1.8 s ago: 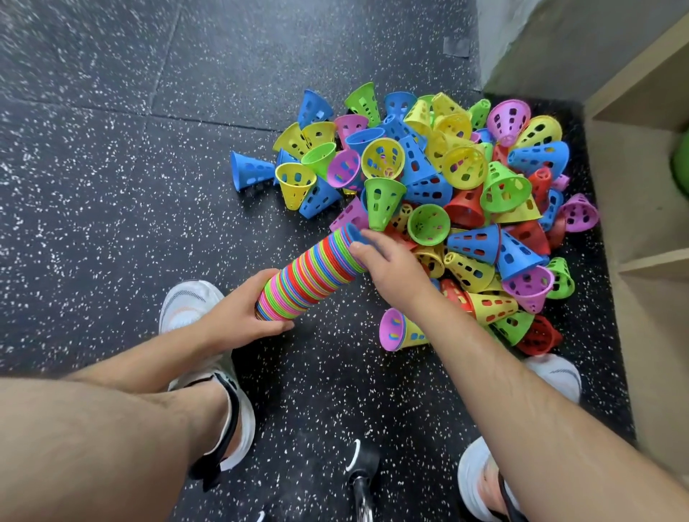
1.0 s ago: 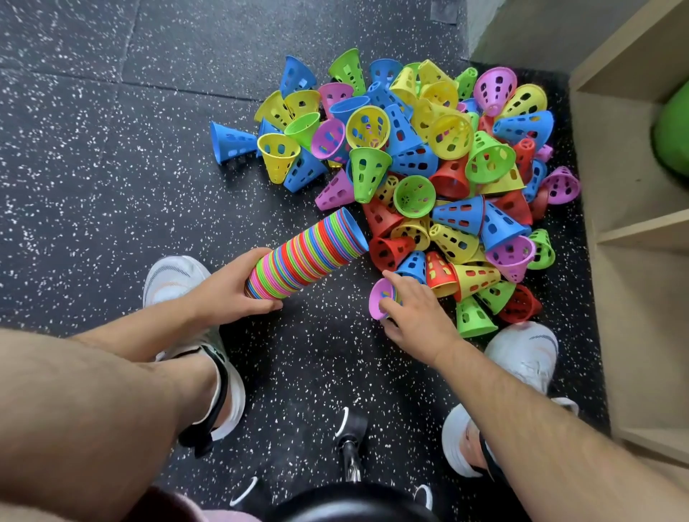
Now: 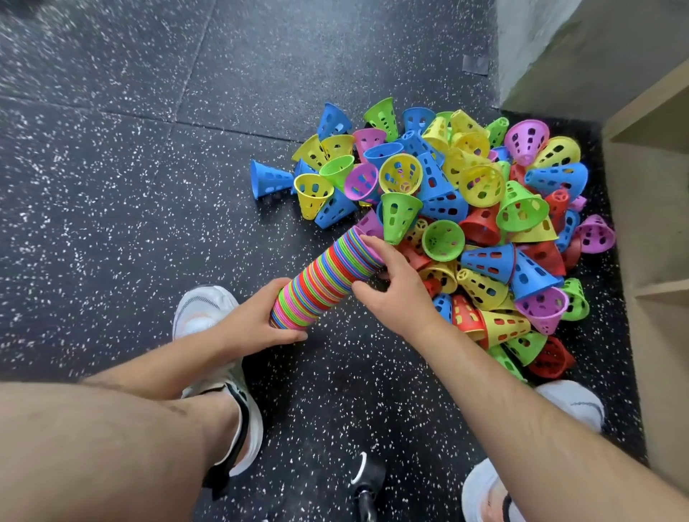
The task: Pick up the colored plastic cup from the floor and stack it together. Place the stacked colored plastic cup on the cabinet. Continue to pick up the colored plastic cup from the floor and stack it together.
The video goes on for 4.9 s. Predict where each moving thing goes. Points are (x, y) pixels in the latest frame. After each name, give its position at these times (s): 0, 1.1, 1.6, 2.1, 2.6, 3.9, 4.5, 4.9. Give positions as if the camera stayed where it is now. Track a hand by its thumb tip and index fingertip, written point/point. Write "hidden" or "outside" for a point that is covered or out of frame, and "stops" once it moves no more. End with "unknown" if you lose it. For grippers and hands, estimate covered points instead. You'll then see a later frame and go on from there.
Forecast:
blue plastic cup: (269, 180) hidden hidden hidden hidden (284, 171) (265, 187) (251, 196)
yellow plastic cup: (312, 195) (312, 195) (312, 195) (312, 195) (312, 195) (312, 195) (305, 191) (316, 176)

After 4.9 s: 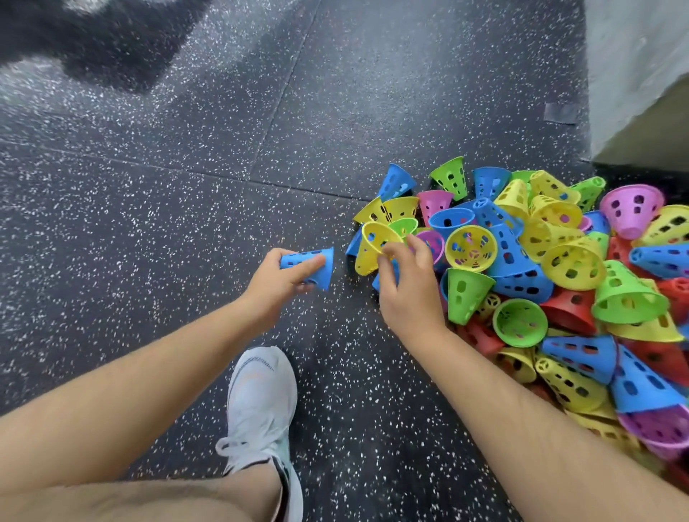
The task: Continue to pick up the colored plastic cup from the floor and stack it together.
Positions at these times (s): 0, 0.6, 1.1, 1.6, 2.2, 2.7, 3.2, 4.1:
blue plastic cup: (310, 267) (337, 307) (382, 296) (399, 317) (396, 320) (403, 309) (404, 309) (385, 364)
yellow plastic cup: (376, 245) (342, 289) (389, 286) (408, 308) hidden hidden hidden hidden
green plastic cup: (466, 294) (466, 294) (458, 286) (463, 292) (402, 301) (406, 295) (409, 296) hidden
yellow plastic cup: (470, 249) (470, 249) (470, 249) (470, 249) (470, 249) (468, 249) (478, 251) (396, 350)
left hand: (322, 258)/(303, 259) (352, 312)/(341, 272) (396, 314)/(383, 266) (417, 338)/(404, 287) (414, 340)/(396, 281) (420, 327)/(403, 275) (421, 326)/(403, 274) (400, 382)/(389, 325)
right hand: (382, 259)/(379, 257) (347, 297)/(348, 282) (442, 285)/(468, 263) (461, 299)/(486, 294) (413, 328)/(418, 302) (456, 291)/(450, 286) (496, 263)/(488, 249) (437, 332)/(437, 329)

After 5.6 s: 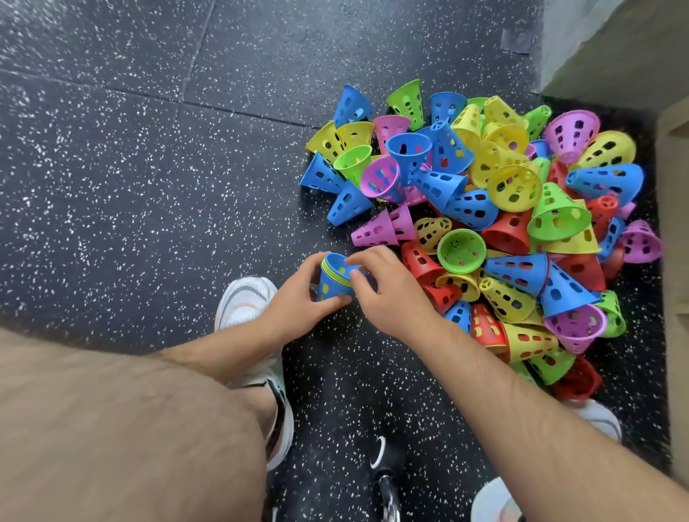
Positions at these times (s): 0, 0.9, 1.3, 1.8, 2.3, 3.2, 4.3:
blue plastic cup: (333, 284) (331, 283) (332, 283) (320, 264) (314, 259) (311, 259) (303, 252)
pink plastic cup: (374, 230) (367, 230) (356, 245) (328, 245) (327, 244) (316, 243) hidden
pink plastic cup: (403, 223) (403, 223) (403, 223) (403, 223) (392, 212) (326, 212) (294, 215)
left hand: (348, 299)/(338, 260) (345, 295)/(333, 257) (346, 295)/(334, 257) (334, 278)/(320, 224) (328, 274)/(318, 222) (320, 274)/(317, 229) (324, 261)/(306, 221)
right hand: (353, 272)/(344, 264) (394, 230)/(390, 235) (383, 237)/(376, 236) (346, 249)/(341, 245) (391, 228)/(407, 205) (338, 249)/(346, 245) (348, 220)/(355, 203)

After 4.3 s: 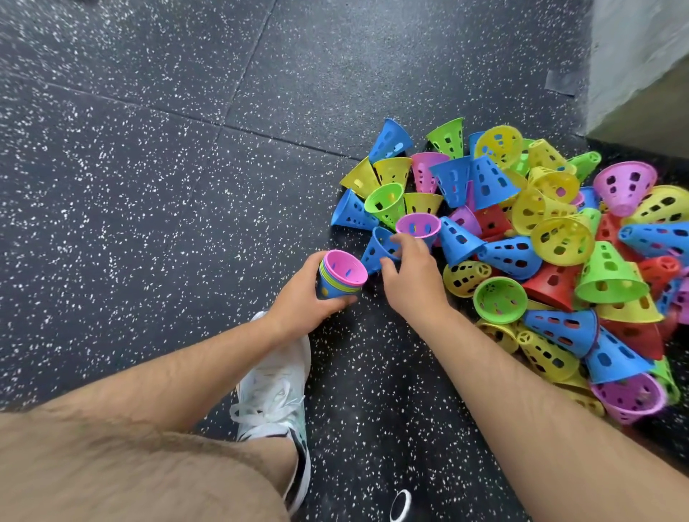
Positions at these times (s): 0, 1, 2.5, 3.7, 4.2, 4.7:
blue plastic cup: (379, 250) (336, 254) (340, 263) (343, 264) hidden hidden
pink plastic cup: (418, 228) (418, 228) (373, 271) (402, 246) (348, 267) (340, 266)
right hand: (383, 258)/(391, 241) (349, 248)/(353, 238) (348, 271)/(351, 262) (376, 255)/(417, 234) (340, 275)/(348, 258) (381, 237)/(367, 208)

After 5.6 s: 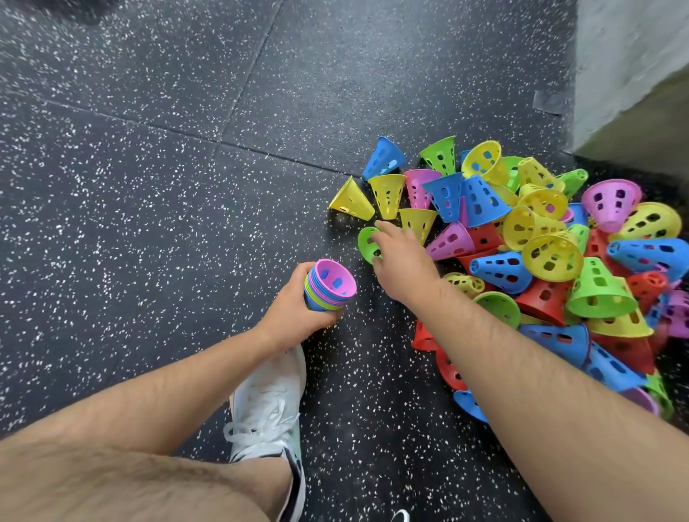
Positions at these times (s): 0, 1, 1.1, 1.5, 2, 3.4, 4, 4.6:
blue plastic cup: (319, 301) (302, 277) (298, 271) (298, 256) (306, 265) (330, 304) (349, 274) (367, 247)
green plastic cup: (370, 244) (319, 250) (314, 245) (312, 227) (324, 237) hidden hidden hidden
yellow plastic cup: (351, 200) (351, 200) (351, 200) (343, 195) (364, 200) (348, 282) hidden hidden
blue plastic cup: (409, 275) (409, 275) (409, 275) (409, 275) (409, 275) (395, 255) (375, 254) (392, 226)
left hand: (337, 314)/(327, 272) (329, 288)/(313, 250) (331, 279)/(309, 242) (330, 264)/(309, 229) (338, 273)/(318, 237) (364, 318)/(338, 273) (379, 288)/(361, 247) (397, 265)/(380, 222)
right hand: (376, 255)/(372, 235) (315, 253)/(327, 235) (328, 223)/(332, 214) (357, 207)/(347, 192) (385, 205)/(382, 208) (369, 272)/(399, 248) (368, 275)/(377, 232) (461, 200)/(448, 157)

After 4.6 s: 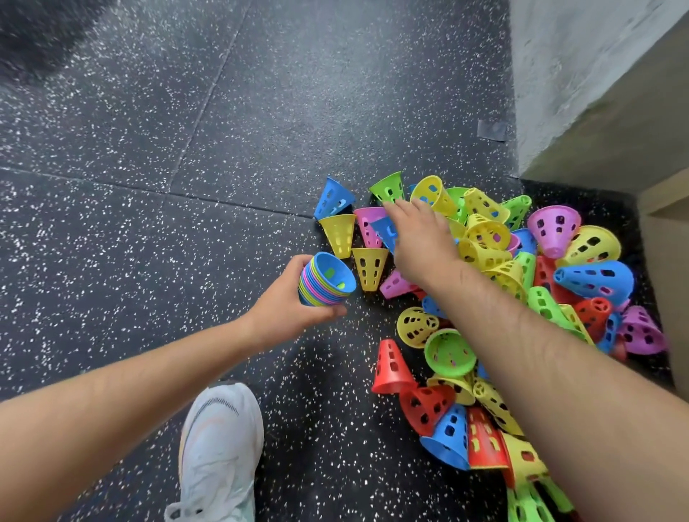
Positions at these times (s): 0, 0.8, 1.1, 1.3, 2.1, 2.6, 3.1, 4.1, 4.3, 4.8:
blue plastic cup: (312, 296) (297, 300) (282, 294) (274, 289) (273, 314) (274, 314) (267, 273) (284, 320) (298, 353) (323, 402)
blue plastic cup: (385, 230) (322, 266) (302, 270) (295, 265) (294, 288) (293, 287) hidden hidden hidden hidden
yellow plastic cup: (339, 234) (339, 234) (339, 234) (339, 234) (343, 258) (312, 265) (285, 246) (305, 291) (320, 328) hidden
blue plastic cup: (333, 199) (333, 199) (333, 199) (333, 199) (333, 199) (333, 199) (333, 199) (334, 273) (330, 319) (351, 371)
left hand: (344, 312)/(325, 268) (328, 310)/(308, 272) (315, 303)/(293, 267) (309, 299)/(285, 264) (307, 323)/(284, 287) (307, 323)/(284, 287) (299, 281)/(276, 250) (318, 334)/(296, 292) (331, 372)/(312, 325) (356, 423)/(336, 372)
right hand: (406, 238)/(389, 197) (338, 271)/(327, 247) (319, 262)/(316, 241) (331, 244)/(330, 204) (351, 254)/(349, 250) (326, 258)/(322, 256) (317, 218)/(317, 200) (355, 274)/(345, 257) (348, 327)/(338, 316) (399, 403)/(387, 393)

